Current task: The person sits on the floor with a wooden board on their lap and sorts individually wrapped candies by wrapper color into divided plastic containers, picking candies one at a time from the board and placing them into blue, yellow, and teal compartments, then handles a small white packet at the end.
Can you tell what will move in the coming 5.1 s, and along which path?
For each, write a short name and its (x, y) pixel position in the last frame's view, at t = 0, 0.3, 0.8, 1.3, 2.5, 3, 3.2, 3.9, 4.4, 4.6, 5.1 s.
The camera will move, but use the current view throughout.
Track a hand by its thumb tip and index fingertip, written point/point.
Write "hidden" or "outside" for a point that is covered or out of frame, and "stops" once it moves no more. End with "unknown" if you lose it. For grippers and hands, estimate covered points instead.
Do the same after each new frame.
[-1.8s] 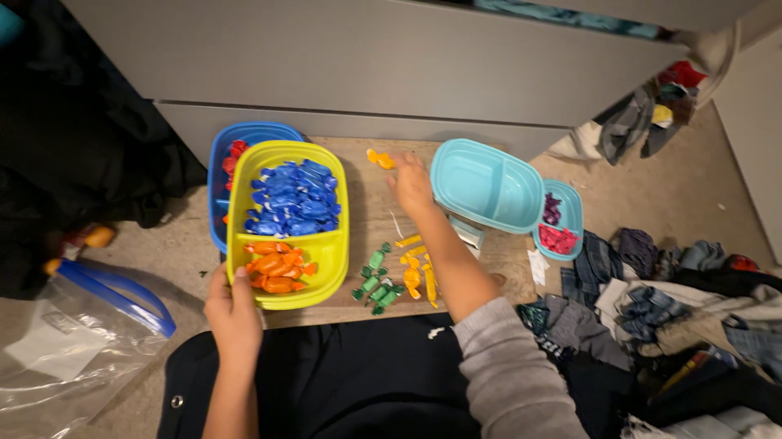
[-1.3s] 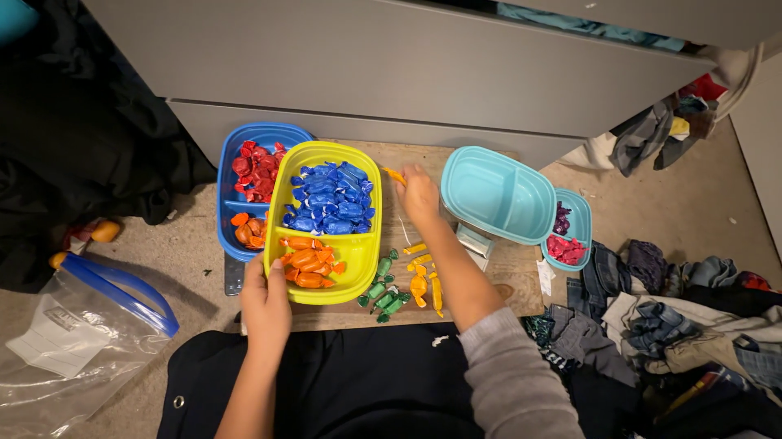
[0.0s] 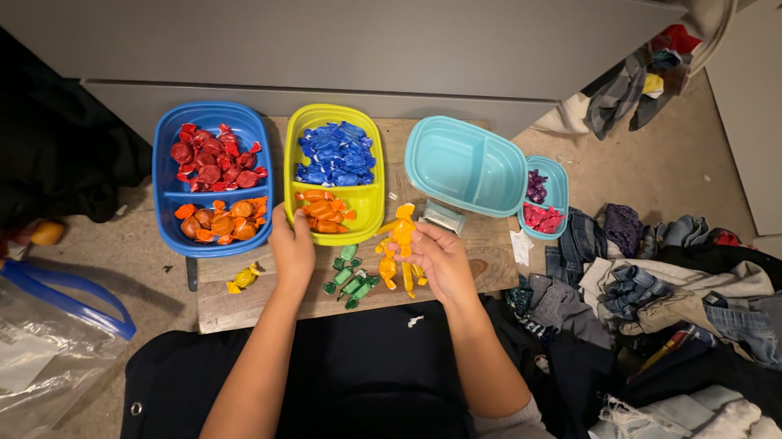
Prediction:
round golden-yellow wrapped candy: (403, 229) (396, 239) (307, 276) (283, 287) stops
round golden-yellow wrapped candy: (387, 268) (387, 268) (387, 268) (387, 268) (387, 268) (386, 274) (380, 273) (327, 287) (276, 302) (252, 308) (252, 308)
left hand: (298, 211)/(293, 201) (305, 216)/(298, 206) (254, 289)/(235, 269) (257, 292)/(243, 272) (362, 303)/(365, 267) (345, 310)/(339, 282) (272, 301)/(258, 281) (259, 296)/(252, 274) (309, 275)/(306, 254) (328, 260)/(324, 238) (323, 248)/(320, 243)
right hand: (418, 233)/(405, 225) (410, 243)/(401, 237) (322, 280)/(322, 270) (295, 289)/(294, 276) (422, 272)/(425, 260) (389, 285)/(396, 282) (386, 285)/(391, 285) (297, 304)/(301, 295) (424, 275)/(428, 269) stops

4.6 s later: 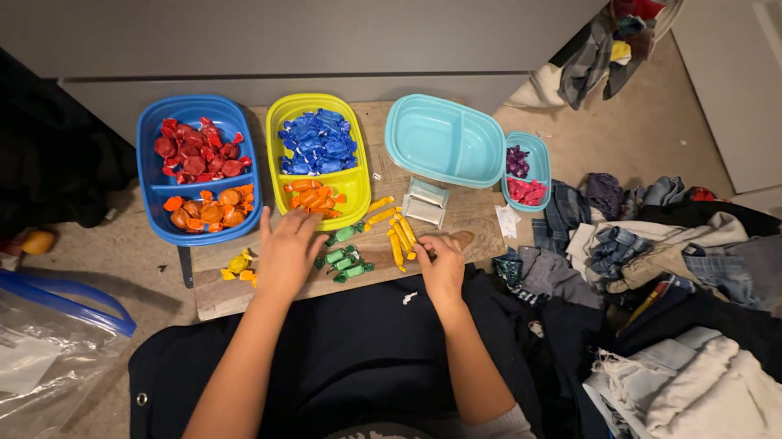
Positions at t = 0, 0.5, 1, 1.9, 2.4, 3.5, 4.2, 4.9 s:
yellow divided container: (318, 161) (320, 160) (310, 154) (301, 155) stops
yellow stick candy: (407, 230) (407, 230) (412, 227) (349, 178) (340, 176) (334, 177) stops
yellow stick candy: (380, 204) (380, 204) (380, 204) (380, 204) (380, 204) (368, 202) (344, 183) (332, 194)
left hand: (322, 237)/(317, 215) (316, 226)/(313, 220) (311, 219)/(305, 215) (263, 240)/(249, 219) (259, 244)/(248, 226) (272, 255)/(263, 235) (261, 262)/(250, 239) (260, 260)/(249, 239)
right hand: (417, 247)/(422, 241) (415, 243)/(420, 238) (415, 241)/(421, 238) (359, 183)/(358, 173) (353, 168)/(342, 158) (378, 220)/(368, 212) (354, 181)/(357, 172) (375, 180)/(373, 166)

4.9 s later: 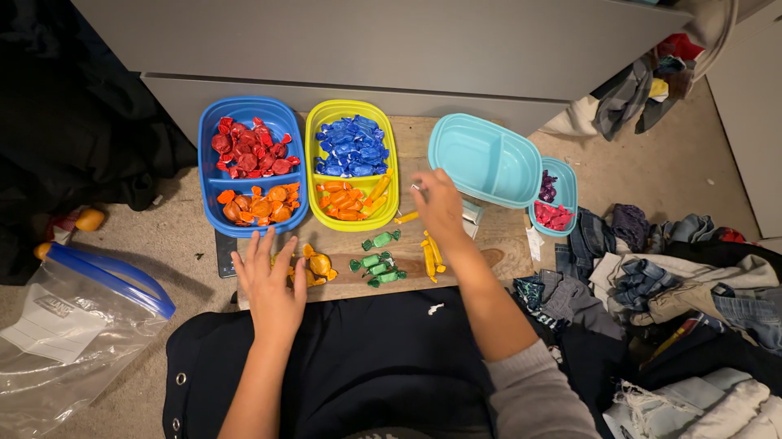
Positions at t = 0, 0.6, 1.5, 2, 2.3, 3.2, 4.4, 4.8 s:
yellow stick candy: (407, 218) (402, 218) (388, 199) (376, 202) (379, 202) (379, 202) hidden hidden
yellow stick candy: (436, 252) (436, 252) (436, 252) (436, 252) (436, 252) (432, 247) (369, 190) (375, 187)
left hand: (302, 262)/(295, 241) (308, 264)/(301, 242) (307, 267)/(299, 244) (294, 269)/(285, 248) (284, 275)/(273, 254) (314, 297)/(306, 272) (299, 279)/(289, 254) (299, 278)/(288, 251)
right hand: (414, 194)/(414, 181) (404, 226)/(402, 218) (391, 194)/(393, 186) (385, 198)/(387, 191) (431, 231)/(434, 224) (435, 257)/(440, 252) (377, 183)/(370, 178) (401, 195)/(401, 182)

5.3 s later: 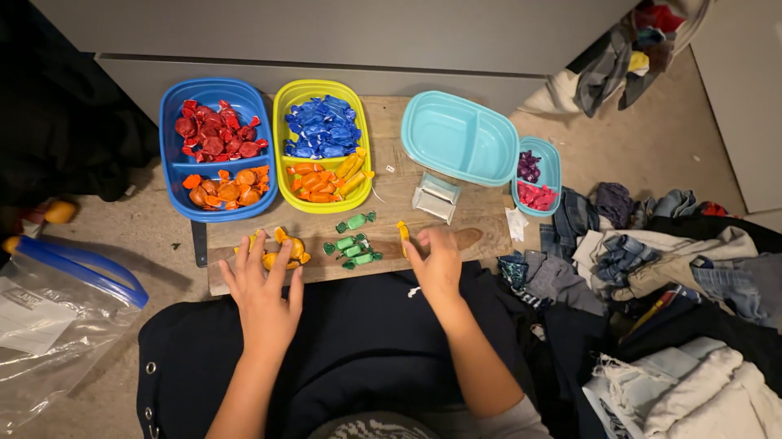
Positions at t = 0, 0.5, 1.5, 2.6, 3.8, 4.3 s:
yellow stick candy: (404, 235) (407, 242) (352, 174) (353, 174) hidden hidden
green wrapped candy: (362, 259) (362, 259) (362, 259) (362, 259) (449, 187) (490, 139)
left hand: (299, 272)/(289, 243) (297, 274)/(286, 245) (260, 267)/(244, 240) (299, 266)/(288, 238) (323, 270)/(317, 241) (305, 263)/(297, 233)
right hand: (406, 243)/(421, 239) (399, 252)/(410, 243) (353, 172)/(355, 160) (403, 238)/(408, 235) (447, 195)/(455, 184) (487, 145)/(497, 137)

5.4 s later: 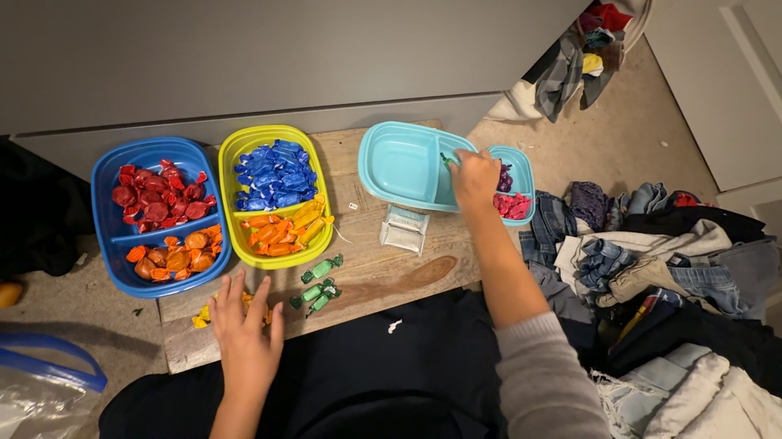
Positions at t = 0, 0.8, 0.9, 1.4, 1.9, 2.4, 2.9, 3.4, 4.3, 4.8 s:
green wrapped candy: (320, 301) (317, 302) (321, 302) (428, 219) (459, 175) (449, 170) stops
green wrapped candy: (312, 293) (312, 293) (312, 293) (312, 293) (312, 293) (312, 293) (312, 293) (311, 291) (433, 213) (453, 180)
left hand: (281, 308)/(269, 280) (279, 322)/(268, 293) (279, 323)/(268, 294) (289, 317)/(278, 290) (315, 286)/(306, 256) (344, 255)/(336, 224) (288, 286)/(277, 256) (258, 325)/(244, 296) (289, 300)/(276, 271) (324, 271)/(314, 242)
right hand: (450, 166)/(456, 155) (323, 310)/(313, 297) (324, 308)/(317, 295) (427, 229)/(434, 219) (455, 182)/(463, 173) (450, 177)/(448, 173) (424, 204)/(423, 198) (318, 301)/(304, 285) (433, 223)/(442, 210) (448, 186)/(457, 179)

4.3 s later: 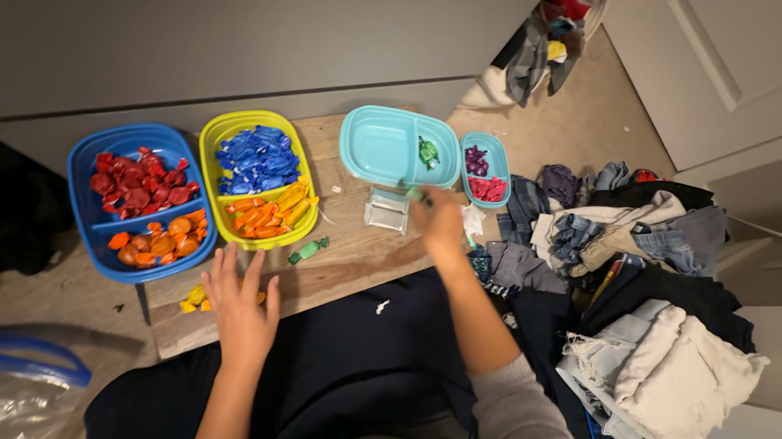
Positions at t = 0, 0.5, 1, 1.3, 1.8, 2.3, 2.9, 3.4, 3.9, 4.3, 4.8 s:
green wrapped candy: (413, 193) (431, 162) (427, 160) (420, 161) stops
green wrapped candy: (308, 250) (308, 250) (308, 250) (308, 250) (305, 249) (313, 252) (434, 166) (431, 164) (423, 169) (414, 175) (414, 175)
left hand: (276, 281)/(261, 252) (309, 252)/(298, 223) (309, 251)/(297, 222) (295, 262)/(282, 234) (270, 291)/(253, 265) (281, 287)/(265, 261) (291, 279)/(276, 249) (288, 278)/(273, 248) (233, 287)/(215, 257) (201, 311)/(177, 283) (202, 321)/(182, 292)
right hand: (413, 202)/(422, 189) (426, 168)/(434, 161) (423, 165)/(429, 158) (414, 177)/(416, 169) (318, 259)/(306, 240) (316, 261)/(312, 247) (435, 173)/(434, 159) (443, 165)/(433, 162) (411, 171)/(409, 161) (283, 277)/(289, 269) (252, 295)/(259, 278)

